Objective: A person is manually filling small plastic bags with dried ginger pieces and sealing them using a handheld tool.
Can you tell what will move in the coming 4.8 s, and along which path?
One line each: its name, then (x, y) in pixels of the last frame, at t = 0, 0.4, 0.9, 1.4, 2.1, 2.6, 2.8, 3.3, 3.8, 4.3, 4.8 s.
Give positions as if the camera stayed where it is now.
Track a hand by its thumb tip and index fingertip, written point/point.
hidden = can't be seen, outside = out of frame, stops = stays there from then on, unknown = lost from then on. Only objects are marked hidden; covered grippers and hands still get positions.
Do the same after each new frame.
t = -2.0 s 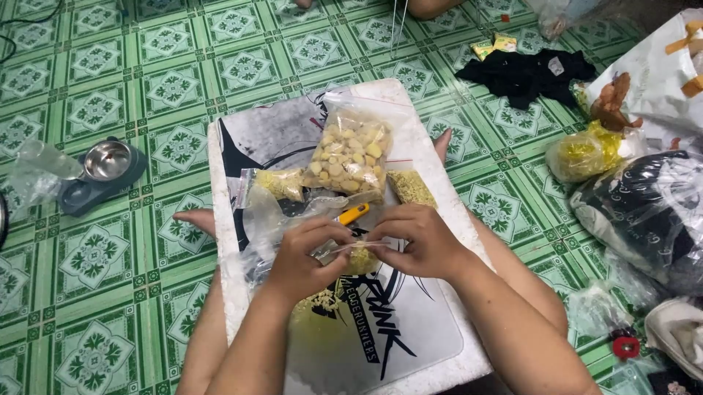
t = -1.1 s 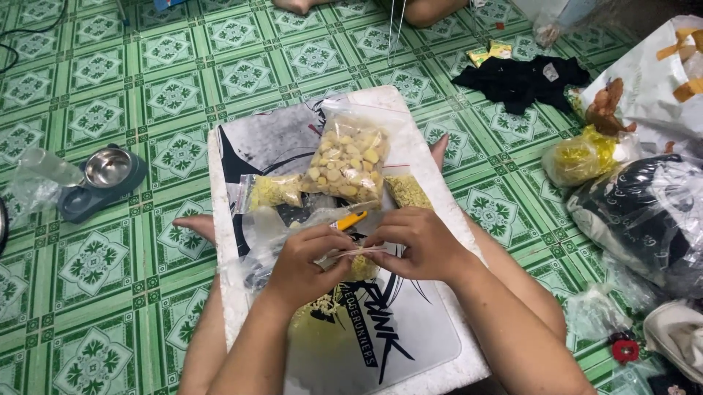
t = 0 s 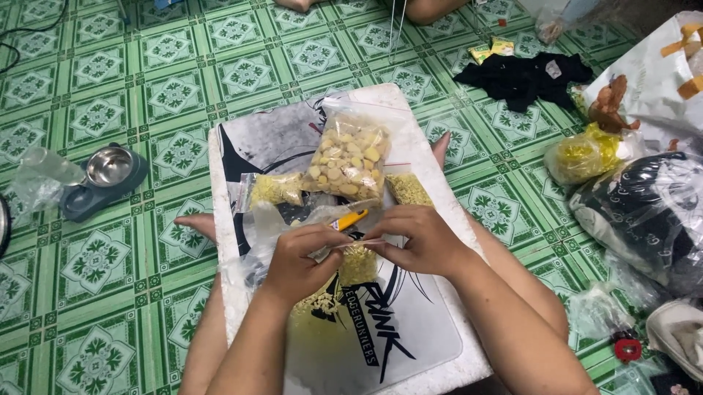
small zip bag of chopped ginger: (357, 262) (359, 263) (355, 256) (356, 256) (360, 253) (362, 258) (362, 260) (363, 261) (362, 262) (364, 270) (370, 273)
left hand: (340, 246)/(352, 244) (343, 247)/(356, 241) (326, 243)/(344, 232) (342, 244)/(350, 236) (340, 238)/(339, 231) (341, 246)/(346, 238) (339, 247)/(347, 239) (340, 247)/(343, 245) (345, 245)/(352, 242) (349, 253)/(354, 252) (350, 244)/(356, 243)
right hand: (368, 243)/(369, 242) (368, 244)/(366, 243) (374, 236)/(371, 230) (377, 233)/(374, 229) (380, 232)/(376, 230) (380, 240)/(376, 232) (379, 242)/(375, 236) (375, 237)/(372, 239) (366, 246)/(364, 243) (362, 246)/(362, 248) (368, 242)/(364, 242)

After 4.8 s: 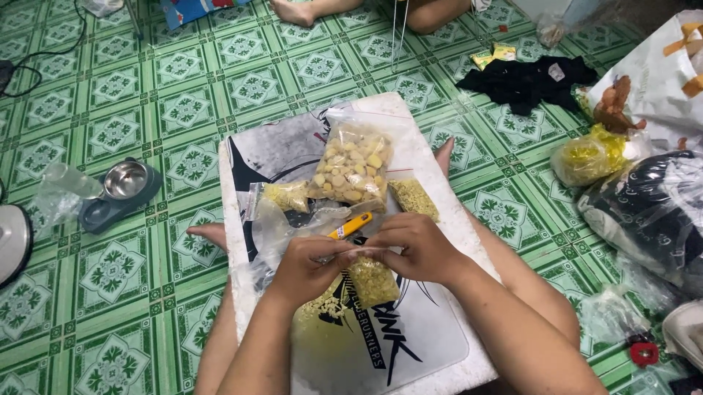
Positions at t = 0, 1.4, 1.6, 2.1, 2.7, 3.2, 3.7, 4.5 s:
small zip bag of chopped ginger: (371, 279) (348, 231) (347, 232) (350, 236) (362, 237) (366, 238) (367, 242) (368, 246)
left hand: (351, 251)/(357, 250) (363, 247)/(349, 228) (359, 250)/(346, 234) (365, 242)/(341, 247) (375, 287)/(321, 202) (376, 290)/(338, 197) (375, 290)/(347, 209) (377, 291)/(349, 213)
right hand: (368, 248)/(365, 248) (356, 266)/(357, 225) (360, 272)/(361, 222) (362, 269)/(356, 205) (365, 265)/(363, 208) (370, 285)/(368, 203) (370, 286)/(366, 208) (374, 281)/(366, 212)

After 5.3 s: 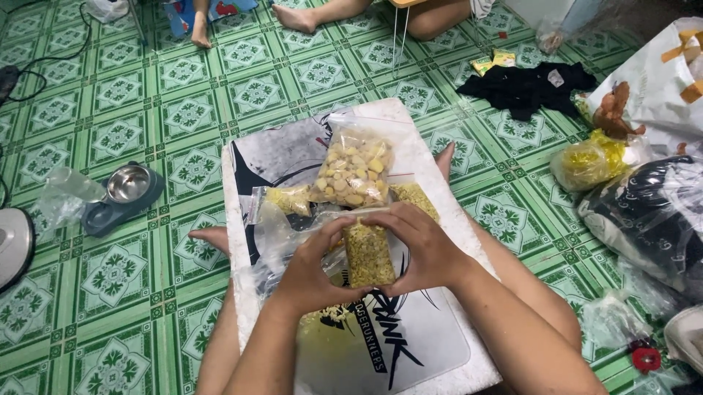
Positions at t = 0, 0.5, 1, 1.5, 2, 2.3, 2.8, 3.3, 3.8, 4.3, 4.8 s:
small zip bag of chopped ginger: (368, 251) (367, 253) (367, 255) (368, 257) (357, 249) (356, 249) (362, 261) (364, 265) (362, 260) (362, 266) (362, 269)
left hand: (368, 292)/(354, 219) (368, 289)/(358, 226) (369, 289)/(358, 231) (367, 290)/(357, 234) (359, 259)/(344, 214) (350, 241)/(346, 207) (357, 255)/(359, 245) (358, 256)/(358, 251) (345, 252)/(350, 250) (346, 258)/(352, 248) (350, 257)/(354, 247)
right hand: (373, 281)/(364, 217) (374, 279)/(364, 220) (374, 280)/(364, 225) (372, 283)/(365, 227) (366, 274)/(357, 221) (364, 263)/(355, 228) (373, 242)/(359, 227) (373, 251)/(365, 233) (381, 235)/(373, 208) (384, 253)/(378, 247) (369, 251)/(370, 249)

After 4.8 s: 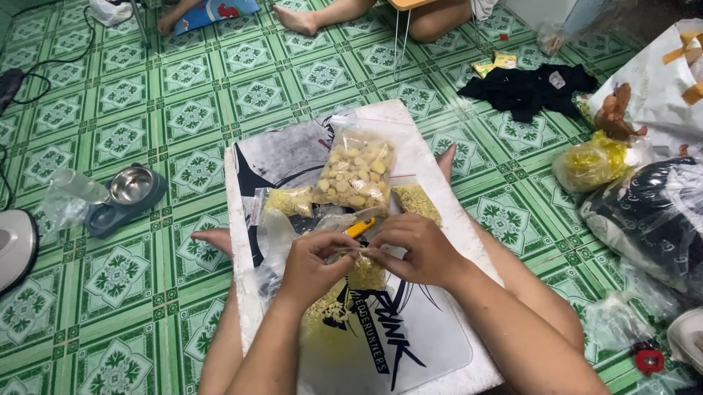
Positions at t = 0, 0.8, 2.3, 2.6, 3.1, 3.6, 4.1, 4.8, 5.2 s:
left hand: (353, 258)/(356, 247) (329, 242)/(344, 224) (351, 262)/(360, 254) (352, 253)/(355, 249) (344, 241)/(348, 246) (341, 250)/(346, 246) (338, 250)/(354, 243) (358, 265)/(363, 246) (358, 273)/(359, 264)
right hand: (371, 252)/(372, 250) (378, 247)/(376, 244) (374, 251)/(374, 251) (378, 245)/(378, 243) (392, 242)/(395, 243) (390, 246)/(381, 241) (378, 254)/(377, 249) (369, 259)/(367, 259) (363, 266)/(378, 261)

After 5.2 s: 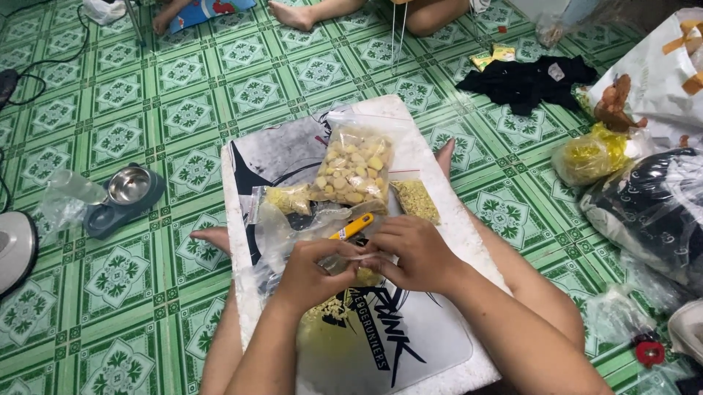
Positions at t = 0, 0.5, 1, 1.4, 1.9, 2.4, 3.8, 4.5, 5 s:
small zip bag of chopped ginger: (366, 273) (362, 267) (363, 262) (364, 272) (361, 276) (275, 231) (364, 259) stops
left hand: (354, 267)/(356, 258) (369, 277)/(365, 250) (371, 288)/(368, 252) (374, 293)/(370, 259) (371, 299)/(366, 263) (270, 222)/(272, 209) (356, 244)/(362, 240) (357, 243)/(359, 239) (355, 249)/(355, 245)
right hand: (359, 260)/(374, 255) (366, 251)/(366, 247) (374, 249)/(370, 249) (371, 253)/(365, 254) (363, 264)/(369, 259) (430, 194)/(429, 167) (368, 237)/(373, 236) (363, 248)/(366, 245) (370, 242)/(370, 240)

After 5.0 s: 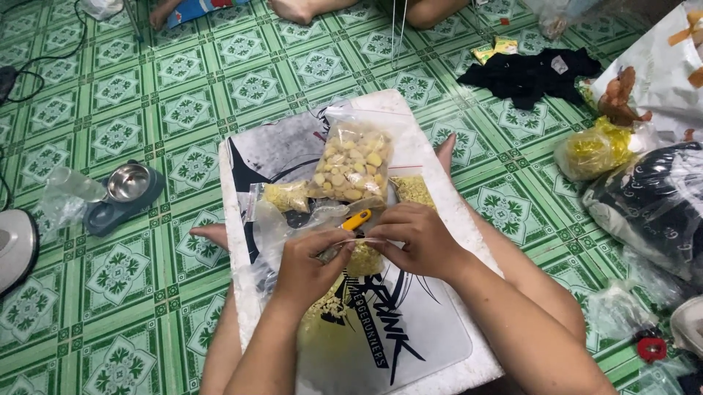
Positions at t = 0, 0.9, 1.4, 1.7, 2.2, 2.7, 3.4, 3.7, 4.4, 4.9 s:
small zip bag of chopped ginger: (362, 259) (364, 261) (363, 261) (363, 259) (364, 263) (363, 264) (362, 263) (363, 262) (362, 260) (359, 245)
left hand: (354, 245)/(354, 241) (354, 255)/(353, 250) (354, 257)/(354, 252) (355, 261)/(357, 253) (358, 262)/(351, 241) (357, 266)/(347, 244) (354, 263)/(349, 242) (356, 268)/(350, 246) (352, 256)/(349, 242) (347, 241)/(344, 235)
right hand: (370, 238)/(370, 236) (366, 254)/(371, 248) (371, 258)/(369, 248) (369, 255)/(364, 239) (369, 263)/(361, 240) (365, 263)/(360, 243) (364, 262)/(356, 240) (357, 269)/(346, 247) (358, 257)/(355, 242) (379, 233)/(376, 235)

